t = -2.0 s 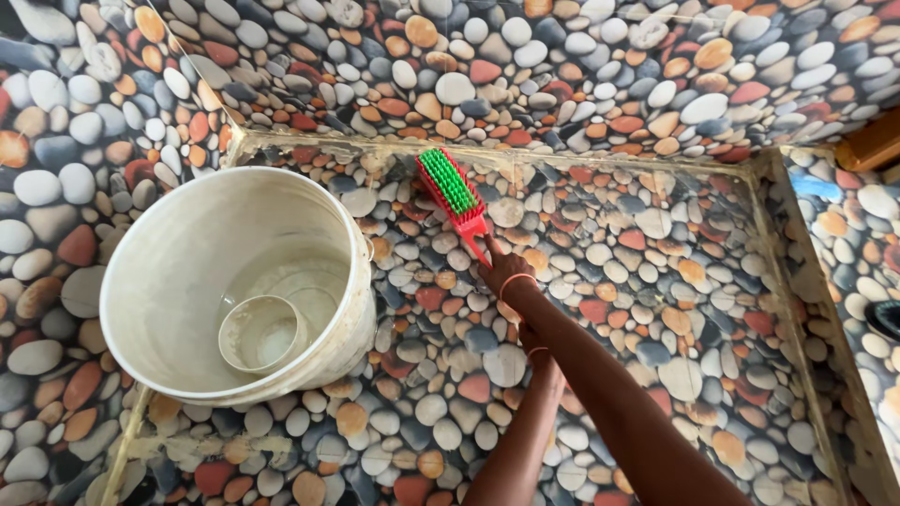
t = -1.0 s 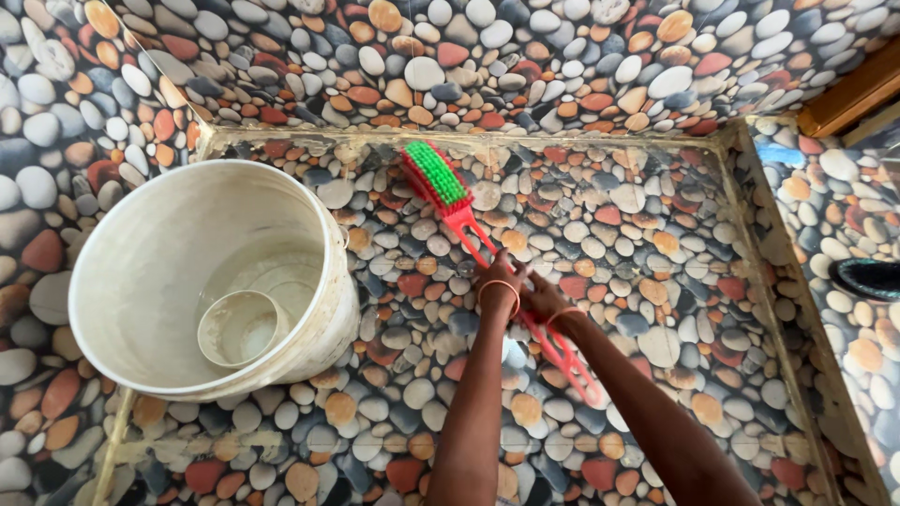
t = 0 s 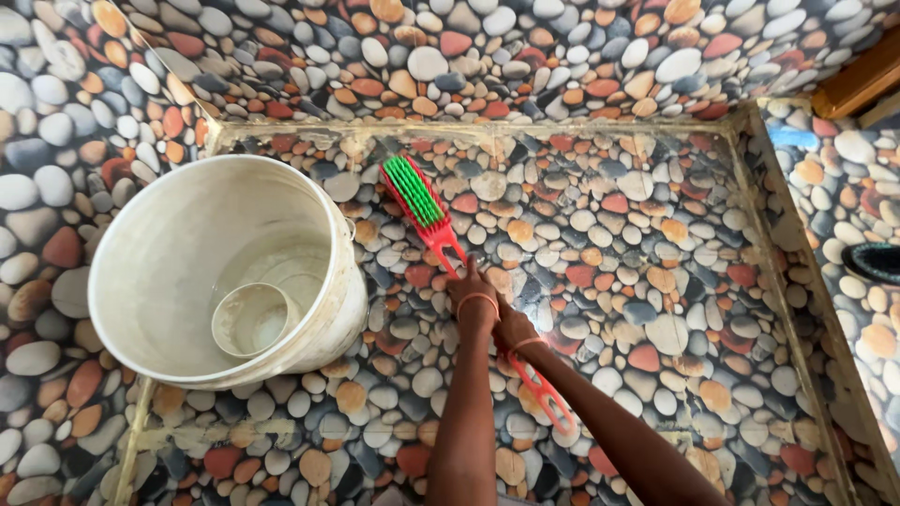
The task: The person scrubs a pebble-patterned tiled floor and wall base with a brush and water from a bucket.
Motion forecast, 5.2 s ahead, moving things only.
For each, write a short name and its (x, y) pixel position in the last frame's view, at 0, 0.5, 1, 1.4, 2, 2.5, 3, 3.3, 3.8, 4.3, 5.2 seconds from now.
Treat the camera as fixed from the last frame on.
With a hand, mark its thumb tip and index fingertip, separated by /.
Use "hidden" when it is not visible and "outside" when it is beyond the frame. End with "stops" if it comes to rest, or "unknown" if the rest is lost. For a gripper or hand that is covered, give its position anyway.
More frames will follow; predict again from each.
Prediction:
red long-handled scrub brush with green bristles: (440, 239) (407, 209) (423, 236) (459, 280) (397, 249) (427, 266) (483, 249) (438, 267) (498, 267) (465, 286) (486, 280)
left hand: (482, 271)/(471, 254) (449, 248)/(435, 227) (463, 265)/(449, 246) (514, 320)/(495, 290) (447, 272)/(429, 255) (486, 291)/(461, 269) (522, 286)/(509, 261) (495, 292)/(474, 270) (541, 311)/(522, 276) (523, 324)/(501, 294) (540, 324)/(520, 295)
right hand: (490, 315)/(494, 283) (445, 281)/(456, 257) (473, 324)/(458, 294) (525, 366)/(519, 329) (456, 316)/(456, 286) (494, 333)/(500, 305) (520, 331)/(527, 306) (507, 339)/(505, 313) (542, 355)/(547, 328) (535, 368)/(535, 335) (550, 371)/(551, 337)

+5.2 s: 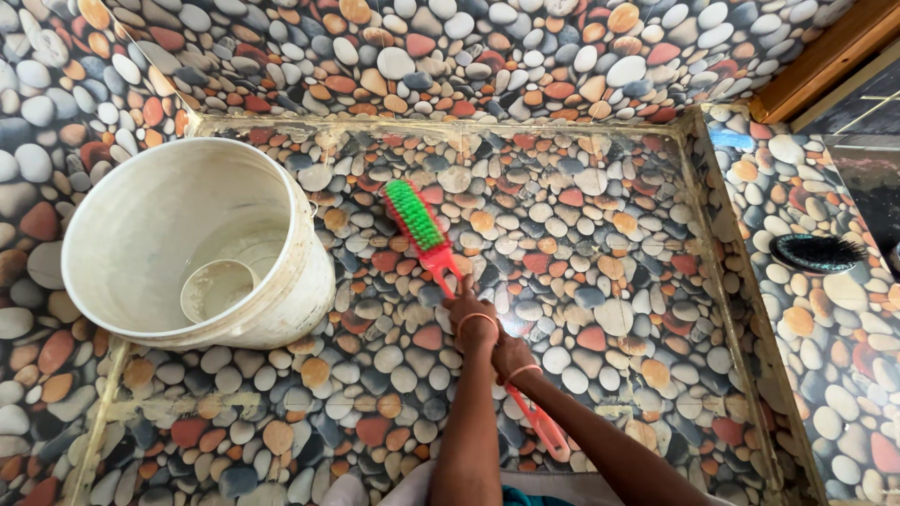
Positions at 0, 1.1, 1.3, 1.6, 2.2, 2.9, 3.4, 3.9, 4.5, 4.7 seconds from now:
red long-handled scrub brush with green bristles: (439, 261) (408, 220) (429, 212) (456, 211) (429, 203) (377, 182) (428, 186) (468, 216) (510, 239) (504, 210)
left hand: (486, 303)/(469, 276) (454, 258)/(438, 231) (466, 255)/(452, 226) (480, 262)/(475, 230) (464, 250)/(452, 221) (420, 221)/(407, 194) (446, 236)/(445, 205) (494, 267)/(482, 244) (535, 291)/(528, 261) (529, 246)/(518, 238)
right hand: (494, 347)/(499, 316) (448, 290)/(459, 268) (457, 288)/(468, 271) (471, 290)/(482, 274) (460, 284)/(474, 266) (412, 252)/(425, 233) (431, 255)/(453, 241) (484, 298)/(495, 285) (524, 324)/(541, 305) (518, 287)/(533, 273)

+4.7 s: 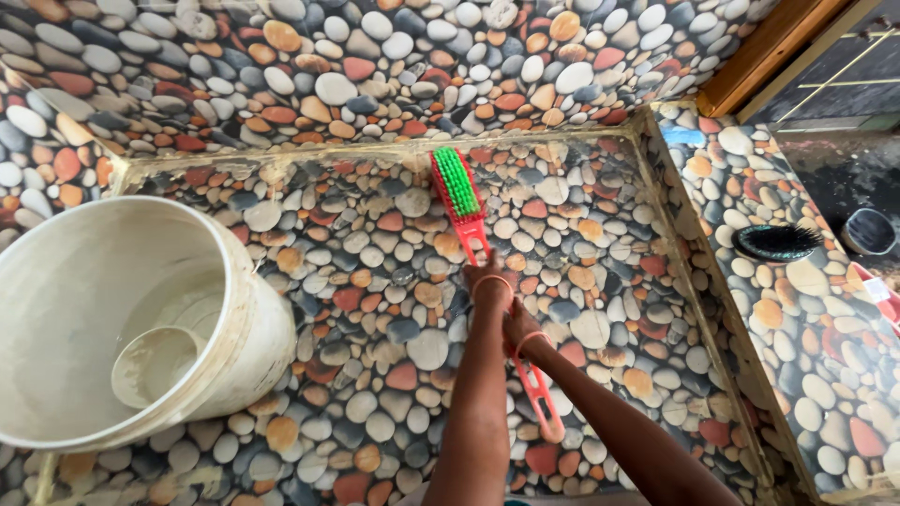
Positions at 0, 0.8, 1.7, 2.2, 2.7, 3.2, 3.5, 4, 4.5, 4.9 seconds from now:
red long-handled scrub brush with green bristles: (470, 231) (490, 278) (471, 231) (445, 210) (458, 205) (485, 208) (536, 210) (504, 216) (505, 232) (557, 236)
left hand: (500, 265)/(489, 257) (531, 327)/(515, 294) (512, 265)/(476, 250) (462, 303)/(482, 294) (485, 306)/(493, 312) (507, 307)/(530, 314) (539, 304)/(559, 332) (547, 321)/(565, 328) (543, 336)/(560, 343) (564, 347)/(581, 361)
right hand: (495, 308)/(509, 290) (525, 367)/(540, 342) (488, 312)/(507, 296) (453, 272)/(474, 227) (448, 240)/(447, 205) (473, 238)/(477, 208) (515, 234)/(528, 206) (495, 247)/(499, 217) (496, 264)/(499, 234) (538, 262)/(548, 234)

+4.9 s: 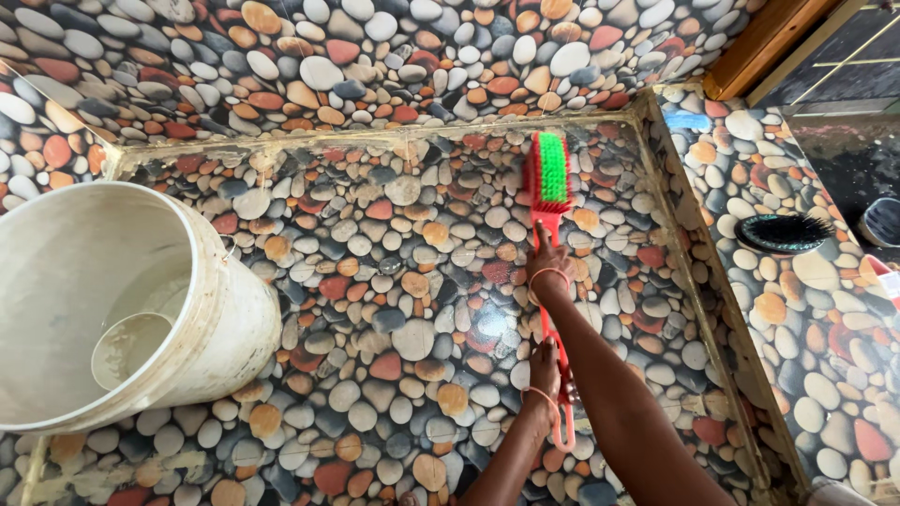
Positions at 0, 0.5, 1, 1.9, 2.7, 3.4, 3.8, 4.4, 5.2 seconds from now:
red long-handled scrub brush with green bristles: (546, 224) (523, 232) (517, 229) (504, 253) (545, 269) (591, 294) (542, 251) (583, 264) (565, 189)
left hand: (551, 337)/(568, 351) (553, 345)/(569, 350) (549, 348)/(569, 365) (547, 377)/(565, 389) (565, 398)/(582, 413) (571, 421)/(588, 440) (547, 367)/(567, 396) (581, 388)/(600, 411) (571, 296)/(592, 301)
right hand: (526, 251)/(538, 222) (513, 264)/(516, 232) (508, 266)/(512, 235) (501, 295)/(502, 261) (528, 304)/(538, 271) (563, 320)/(581, 292) (526, 280)/(537, 249) (563, 293)/(578, 264) (547, 217)/(559, 189)

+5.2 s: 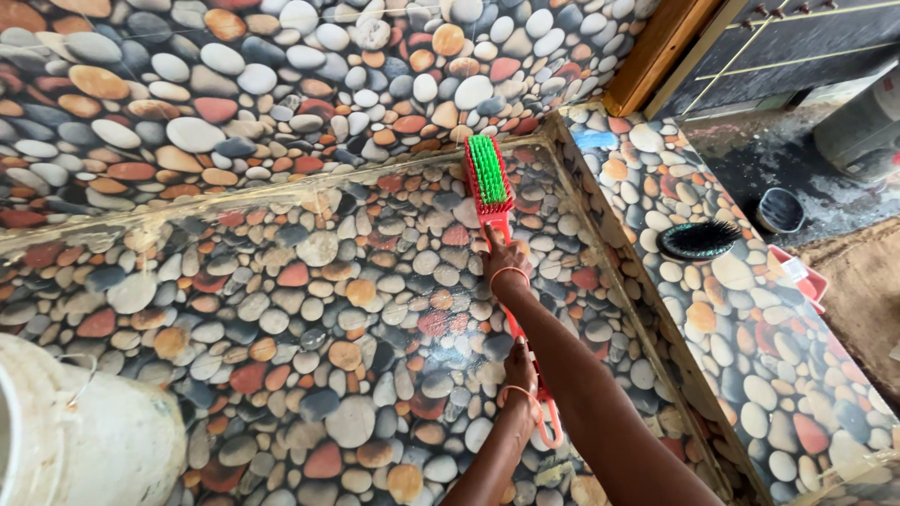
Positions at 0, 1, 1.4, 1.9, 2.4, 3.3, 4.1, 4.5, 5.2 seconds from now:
red long-handled scrub brush with green bristles: (495, 224) (563, 222) (581, 257) (600, 293) (572, 268) (577, 280) (510, 252) (550, 259) (552, 242)
left hand: (518, 337)/(539, 338) (570, 333)/(588, 348) (588, 376)/(607, 396) (604, 425)/(625, 448) (552, 391)/(569, 408) (565, 407)/(583, 427) (526, 383)/(547, 393) (544, 383)/(563, 398) (543, 357)/(558, 370)
right hand: (481, 254)/(489, 224) (545, 249)/(556, 220) (561, 284)/(572, 253) (576, 319)/(590, 289) (545, 292)/(562, 264) (553, 302)/(567, 277) (501, 282)/(508, 256) (526, 278)/(538, 257) (527, 259)/(541, 237)

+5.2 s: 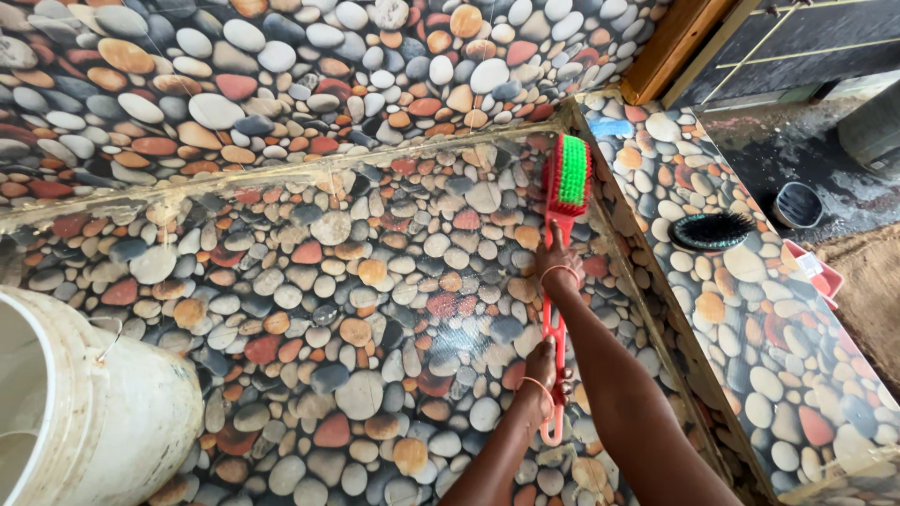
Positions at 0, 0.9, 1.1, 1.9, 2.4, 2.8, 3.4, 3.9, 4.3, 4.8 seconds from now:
red long-handled scrub brush with green bristles: (560, 225) (554, 183) (559, 184) (577, 276) (451, 270) (434, 274) (461, 240) (389, 221) (512, 213) (391, 233)
left hand: (548, 336)/(562, 349) (566, 289)/(575, 296) (573, 296)/(580, 301) (527, 397)/(527, 395) (442, 419)/(456, 433) (472, 419)/(491, 425) (440, 360)/(448, 366) (453, 330)/(458, 325) (510, 330)/(517, 334) (462, 349)/(472, 352)
right hand: (535, 241)/(549, 220) (541, 204)/(548, 182) (545, 208)/(554, 184) (546, 288)/(569, 267) (434, 295)/(446, 268) (424, 308)/(427, 276) (431, 269)/(459, 239) (405, 280)/(398, 247) (494, 259)/(503, 231) (412, 288)/(409, 257)

